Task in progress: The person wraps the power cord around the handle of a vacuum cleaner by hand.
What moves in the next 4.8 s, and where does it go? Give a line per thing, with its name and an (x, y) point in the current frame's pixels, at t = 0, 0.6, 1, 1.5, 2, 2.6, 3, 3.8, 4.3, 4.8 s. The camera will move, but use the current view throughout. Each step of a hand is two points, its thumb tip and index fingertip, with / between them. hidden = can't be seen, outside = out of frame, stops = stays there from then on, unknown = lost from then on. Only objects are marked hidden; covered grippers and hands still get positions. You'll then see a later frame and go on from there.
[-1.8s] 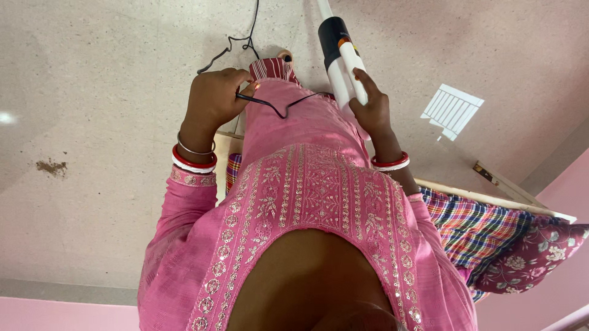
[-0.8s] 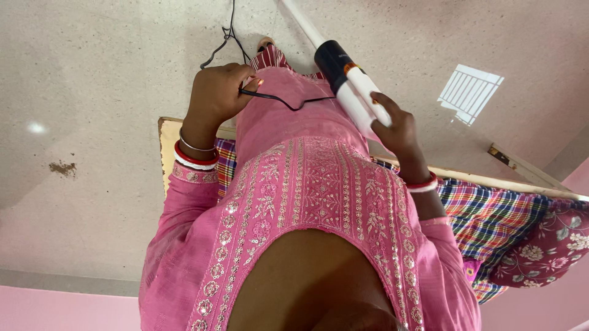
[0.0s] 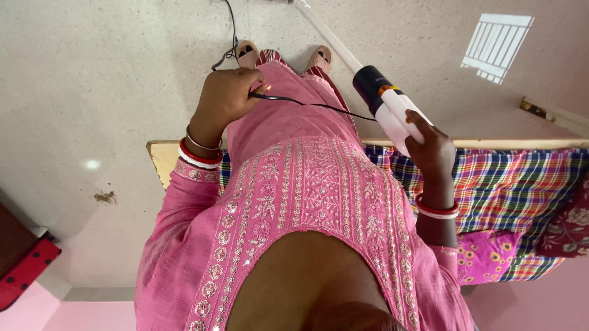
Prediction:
white and black stick vacuum cleaner: (384, 101) (401, 67) (413, 41) (418, 24) outside outside outside outside (511, 13) outside
black power cord: (271, 97) (318, 86) (333, 89) (352, 26) outside outside outside outside outside outside
left hand: (269, 89)/(256, 84) (322, 78)/(309, 71) (339, 86)/(328, 75) (348, 25)/(348, 13) outside outside outside outside outside outside
right hand: (413, 136)/(409, 111) (404, 102)/(429, 77) (406, 80)/(425, 52) (395, 77)/(418, 49) outside (421, 27)/(453, 11) outside (494, 49)/(521, 27) (486, 58)/(510, 42) outside

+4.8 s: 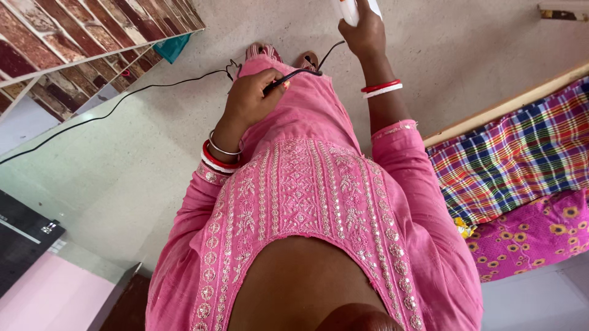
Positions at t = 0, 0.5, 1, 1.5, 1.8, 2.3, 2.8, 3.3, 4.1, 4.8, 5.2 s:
white and black stick vacuum cleaner: (352, 8) (384, 59) outside outside outside outside outside outside outside outside outside
black power cord: (279, 82) (300, 63) outside outside outside outside outside outside outside outside outside
left hand: (288, 86)/(283, 82) (304, 69)/(304, 60) outside outside outside outside outside outside outside outside outside
right hand: (345, 25)/outside (384, 100)/(395, 99) (349, 3)/(362, 9) outside (367, 48)/(380, 54) outside outside (502, 17)/(515, 18) outside outside outside

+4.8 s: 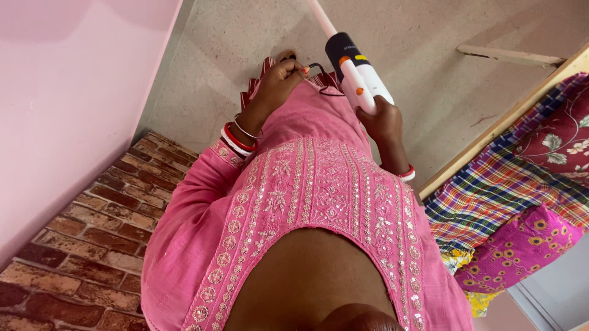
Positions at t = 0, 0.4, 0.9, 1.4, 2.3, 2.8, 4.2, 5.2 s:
white and black stick vacuum cleaner: (355, 72) (356, 22) (372, 83) (375, 14) outside (440, 34) (481, 15) outside
black power cord: (313, 65) (303, 56) (316, 54) (329, 34) (356, 24) (367, 22) (416, 11) outside
left hand: (306, 73)/(305, 78) (293, 65)/(295, 71) (306, 57)/(304, 65) (318, 41)/(319, 47) (345, 34)/(345, 42) (356, 32)/(357, 37) (406, 18)/(403, 26) outside
right hand: (357, 109)/(371, 106) (350, 65)/(361, 61) (381, 120)/(393, 116) (375, 64)/(389, 57) (414, 7)/outside (461, 65)/(468, 66) (498, 49)/(504, 41) outside

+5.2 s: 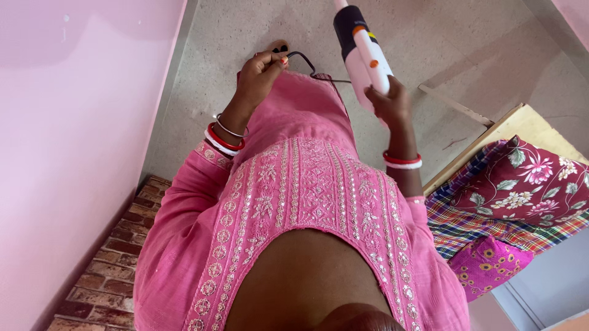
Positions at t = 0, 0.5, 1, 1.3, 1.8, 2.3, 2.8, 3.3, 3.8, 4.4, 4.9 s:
white and black stick vacuum cleaner: (360, 50) (362, 81) (358, 109) (354, 111) (364, 114) (328, 112) (296, 28) (282, 13) (311, 106) (294, 67) (315, 134)
black power cord: (294, 53) (294, 43) (302, 71) (311, 98) (306, 123) (274, 104) (230, 72) (216, 53) (237, 60) (236, 63) (270, 116)
left hand: (283, 61)/(287, 62) (283, 48)/(286, 53) (292, 76)/(295, 80) (302, 103)/(302, 107) (298, 130)/(299, 132) (265, 110)/(267, 115) (216, 79)/(220, 82) (198, 63)/(200, 71) (218, 58)/(222, 62) (222, 74)/(227, 77) (258, 117)/(261, 120)
right hand: (368, 88)/(374, 86) (393, 126)/(392, 120) (381, 146)/(381, 140) (367, 144)/(369, 138) (373, 145)/(375, 135) (335, 142)/(339, 138) (294, 53)/(300, 45) (279, 25)/(284, 25) (302, 139)/(309, 140) (302, 57)/(303, 60) (318, 155)/(318, 156)

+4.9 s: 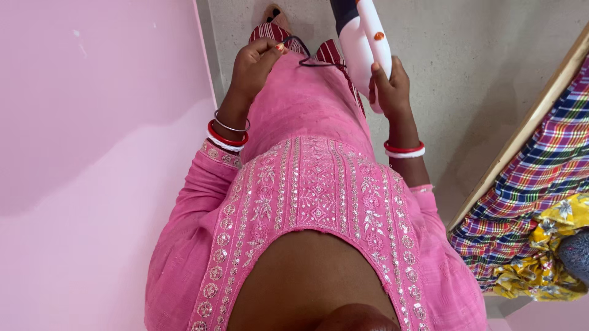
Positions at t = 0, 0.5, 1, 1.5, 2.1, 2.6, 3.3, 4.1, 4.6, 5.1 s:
white and black stick vacuum cleaner: (360, 35) (370, 58) (362, 25) (338, 15) outside (349, 24) outside outside outside (479, 14)
black power cord: (293, 38) (332, 51) (328, 42) outside outside outside outside outside outside outside
left hand: (279, 45)/(285, 49) (336, 60)/(342, 45) (326, 65)/(328, 27) outside/(291, 4) outside outside/(291, 1) outside outside outside outside
right hand: (375, 60)/(376, 64) (384, 47)/(383, 54) (370, 5)/(369, 18) (338, 45)/(343, 51) outside (364, 57)/(365, 68) outside (434, 21)/(433, 27) outside (510, 45)/(495, 38)

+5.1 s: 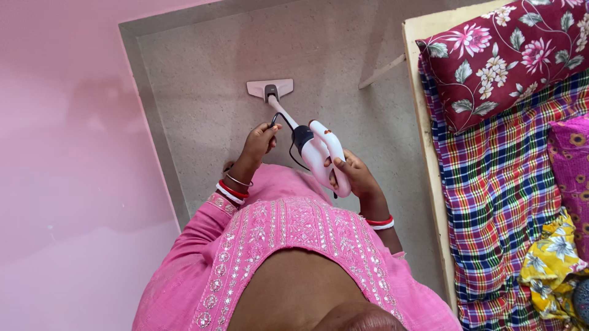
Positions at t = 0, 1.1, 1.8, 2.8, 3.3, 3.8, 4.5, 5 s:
white and black stick vacuum cleaner: (311, 147) (282, 83) (273, 50) (313, 81) (336, 34) (371, 76) (359, 40) (397, 91)
black power cord: (276, 117) (241, 59) (241, 58) (285, 46) (319, 33) (349, 58) (356, 64) (376, 69)
left hand: (275, 128)/(281, 128) (237, 71)/(245, 74) (237, 69)/(244, 74) (276, 55)/(282, 62) (315, 42)/(320, 47) (340, 67)/(346, 70) (354, 75)/(359, 79) (369, 76)/(373, 82)
right hand: (337, 157)/(331, 156) (293, 99)/(301, 103) (279, 62)/(288, 67) (331, 87)/(335, 94) (344, 38)/(350, 43) (389, 82)/(391, 88) (366, 52)/(374, 57) (415, 101)/(417, 105)

